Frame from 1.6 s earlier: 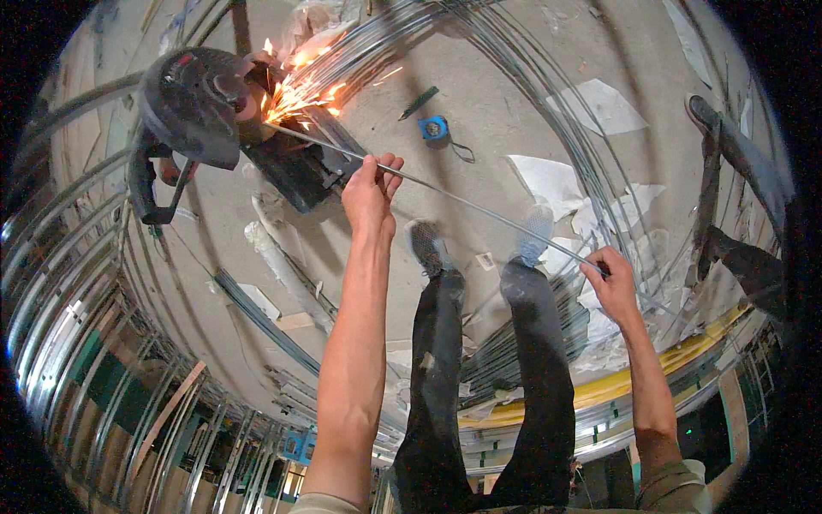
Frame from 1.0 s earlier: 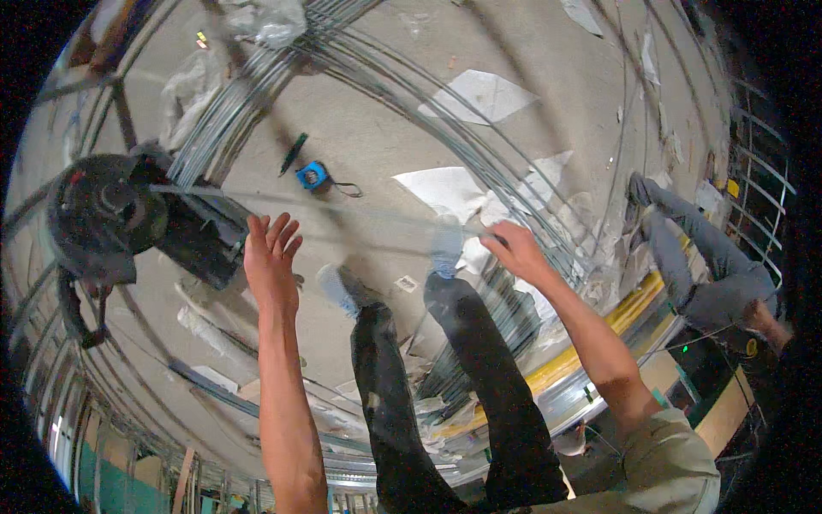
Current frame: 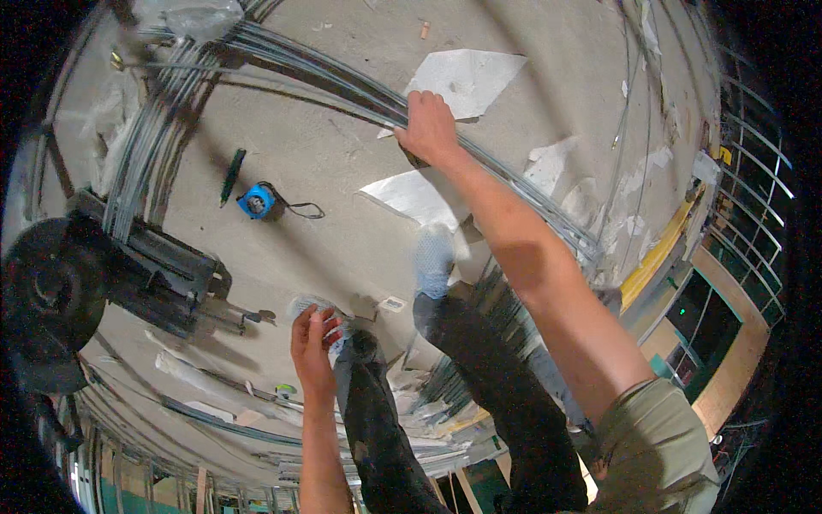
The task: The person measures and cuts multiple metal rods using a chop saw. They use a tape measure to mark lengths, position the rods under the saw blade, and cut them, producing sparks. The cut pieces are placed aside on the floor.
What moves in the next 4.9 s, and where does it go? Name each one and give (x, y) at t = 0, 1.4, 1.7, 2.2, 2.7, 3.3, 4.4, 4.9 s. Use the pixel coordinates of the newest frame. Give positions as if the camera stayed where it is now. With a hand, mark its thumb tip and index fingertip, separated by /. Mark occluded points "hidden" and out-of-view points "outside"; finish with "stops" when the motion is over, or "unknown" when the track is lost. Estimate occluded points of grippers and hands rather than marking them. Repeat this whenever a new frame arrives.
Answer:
bundle of metal rods: (408, 116) hidden hidden (420, 286) (372, 195) (309, 169) stops
thin metal rod: hidden hidden hidden hidden hidden hidden (319, 256) (338, 310)
left hand: (313, 316)/(315, 306) outside/(650, 485) unknown

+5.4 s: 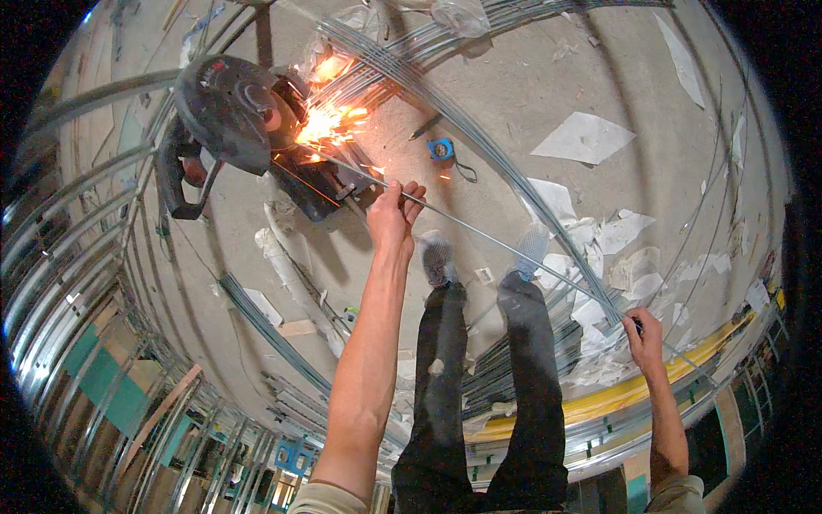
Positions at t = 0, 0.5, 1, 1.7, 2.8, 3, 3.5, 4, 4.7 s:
thin metal rod: (493, 239) (487, 234) (488, 236) (490, 242) (534, 126) stops
thin metal rod: hidden hidden hidden hidden hidden (489, 164) (515, 205) (486, 228) (489, 225)
left hand: (392, 181)/(403, 186) (389, 180)/(401, 185) (391, 184)/(401, 188) (392, 173)/(396, 194) (447, 210)/(449, 213) (452, 180)/(456, 184) (420, 141)/(434, 135) (383, 175)/(394, 172) (387, 170)/(398, 178)
right hand: (627, 320)/(630, 319) (628, 315)/(632, 314) (629, 311)/(630, 310) (627, 307)/(630, 311) (528, 191)/(531, 189) (543, 210)/(544, 204) (596, 295)/(595, 287) (612, 305)/(613, 301) (621, 299)/(627, 299)

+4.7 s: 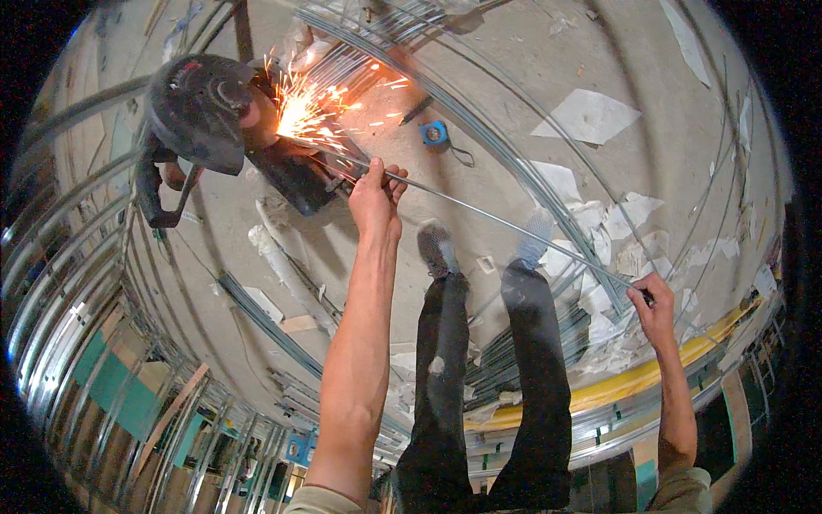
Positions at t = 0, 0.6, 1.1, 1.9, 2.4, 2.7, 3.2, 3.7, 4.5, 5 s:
thin metal rod: (485, 213) (491, 212) (487, 216) (493, 212) (518, 164) (543, 107) (523, 89) stops
thin metal rod: hidden hidden hidden hidden hidden hidden (489, 132) (507, 190) (473, 224) (475, 223)
left hand: (373, 158)/(385, 166) (373, 155)/(385, 165) (371, 155)/(380, 166) (365, 163)/(377, 170) (379, 128)/(399, 129) (412, 174)/(419, 179) (443, 199)/(444, 200) (379, 119)/(404, 121) (331, 156)/(345, 153) (331, 162)/(343, 157)
right hand: (632, 291)/(638, 291) (633, 289)/(639, 294) (630, 288)/(633, 292) (628, 288)/(632, 298) (618, 243)/(619, 239) (597, 166)/(599, 160) (528, 174)/(529, 170) (608, 290)/(607, 282) (611, 299)/(615, 300) (618, 297)/(622, 299)

